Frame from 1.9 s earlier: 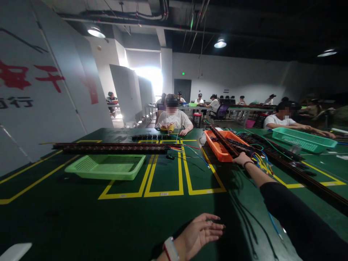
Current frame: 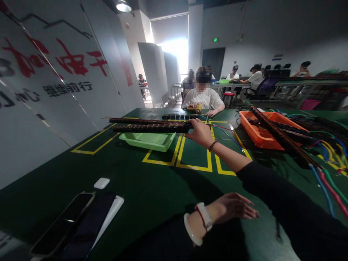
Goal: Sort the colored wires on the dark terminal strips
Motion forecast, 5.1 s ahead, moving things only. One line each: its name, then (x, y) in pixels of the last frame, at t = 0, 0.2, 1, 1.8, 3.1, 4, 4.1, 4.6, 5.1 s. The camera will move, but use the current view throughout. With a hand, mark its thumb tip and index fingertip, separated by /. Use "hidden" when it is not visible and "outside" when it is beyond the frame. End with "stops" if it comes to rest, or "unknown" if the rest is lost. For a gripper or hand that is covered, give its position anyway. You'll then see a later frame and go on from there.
dark terminal strip with short red, yellow and blue wires: (154, 129) (154, 133) (156, 166) (162, 168) (171, 172) stops
left hand: (242, 203)/(253, 206) (242, 204)/(249, 204) (248, 238)/(258, 252) (251, 206)/(264, 225) (228, 188)/(237, 194) (228, 188)/(244, 204) (227, 188)/(244, 204) (227, 189)/(240, 202) (230, 191)/(240, 202)
right hand: (186, 133)/(188, 122) (191, 138)/(190, 125) (205, 186)/(200, 173) (219, 193)/(220, 190) (231, 199)/(227, 191) (228, 183)/(232, 187) (228, 184)/(232, 188) (235, 200)/(243, 205) (233, 185)/(239, 192)

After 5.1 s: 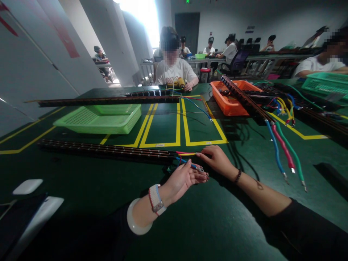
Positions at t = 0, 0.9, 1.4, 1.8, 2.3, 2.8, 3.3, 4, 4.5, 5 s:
left hand: (192, 161)/(202, 169) (191, 161)/(198, 167) (204, 171)/(206, 184) (204, 170)/(206, 183) (195, 160)/(210, 173) (188, 158)/(197, 163) (189, 159)/(198, 167) (193, 161)/(205, 171) (193, 161)/(203, 167) (192, 162)/(201, 167)
right hand: (197, 155)/(204, 160) (197, 166)/(205, 169) (196, 166)/(206, 167) (187, 166)/(187, 154) (192, 161)/(193, 162) (195, 169)/(191, 168) (193, 166)/(203, 166) (195, 154)/(197, 154) (200, 158)/(203, 159) (198, 162)/(206, 168)

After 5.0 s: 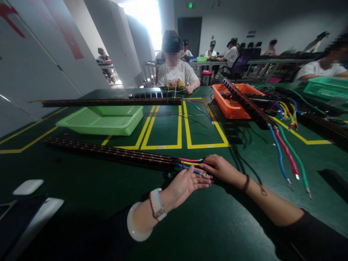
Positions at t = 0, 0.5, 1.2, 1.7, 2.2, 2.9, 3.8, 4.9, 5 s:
left hand: (194, 165)/(203, 171) (194, 165)/(205, 172) (194, 163)/(203, 169) (200, 170)/(206, 177) (206, 174)/(205, 190) (197, 164)/(214, 182) (192, 163)/(203, 167) (195, 163)/(207, 170) (195, 164)/(206, 170)
right hand: (200, 166)/(207, 172) (200, 165)/(207, 168) (202, 173)/(208, 173) (201, 169)/(209, 171) (197, 168)/(199, 156) (194, 166)/(197, 166) (200, 174)/(200, 166) (198, 162)/(201, 160) (200, 162)/(203, 159)

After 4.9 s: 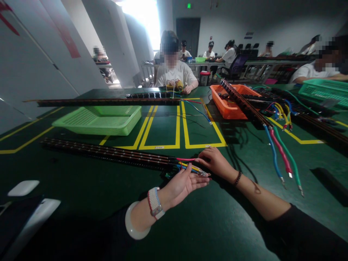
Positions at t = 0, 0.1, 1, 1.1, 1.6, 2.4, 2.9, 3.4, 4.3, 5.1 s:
left hand: (192, 163)/(204, 170) (192, 163)/(204, 170) (192, 164)/(201, 172) (192, 165)/(202, 173) (193, 165)/(202, 172) (201, 173)/(206, 186) (201, 173)/(204, 186) (202, 174)/(206, 188) (191, 164)/(197, 167) (190, 162)/(205, 170)
right hand: (196, 161)/(199, 160) (197, 161)/(200, 158) (199, 165)/(207, 167) (199, 161)/(207, 164) (200, 163)/(211, 167) (200, 171)/(208, 175) (197, 164)/(207, 167) (189, 170)/(192, 164) (195, 169)/(193, 168) (196, 166)/(201, 168)

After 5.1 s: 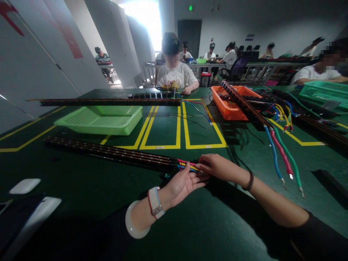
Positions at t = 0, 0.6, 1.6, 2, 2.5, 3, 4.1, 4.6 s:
left hand: (190, 162)/(205, 170) (193, 164)/(205, 173) (193, 165)/(203, 173) (193, 166)/(203, 173) (193, 165)/(201, 170) (196, 168)/(203, 171) (198, 170)/(204, 175) (189, 160)/(201, 166)
right hand: (197, 166)/(202, 169) (195, 155)/(200, 157) (199, 166)/(208, 172) (199, 163)/(208, 167) (199, 172)/(211, 176) (201, 164)/(209, 169) (191, 164)/(192, 159) (193, 166)/(195, 167)

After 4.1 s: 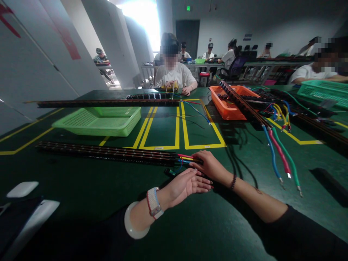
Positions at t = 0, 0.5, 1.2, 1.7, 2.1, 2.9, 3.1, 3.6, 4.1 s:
left hand: (197, 170)/(203, 175) (187, 161)/(199, 166) (187, 161)/(199, 169) (189, 162)/(204, 170) (191, 163)/(204, 172) (193, 165)/(200, 169) stops
right hand: (190, 164)/(191, 160) (192, 166)/(194, 168) (193, 167)/(197, 165) (196, 161)/(203, 163) (195, 154)/(199, 156) (198, 169)/(207, 174) (198, 168)/(206, 173) (198, 157)/(203, 160) (198, 161)/(210, 166)

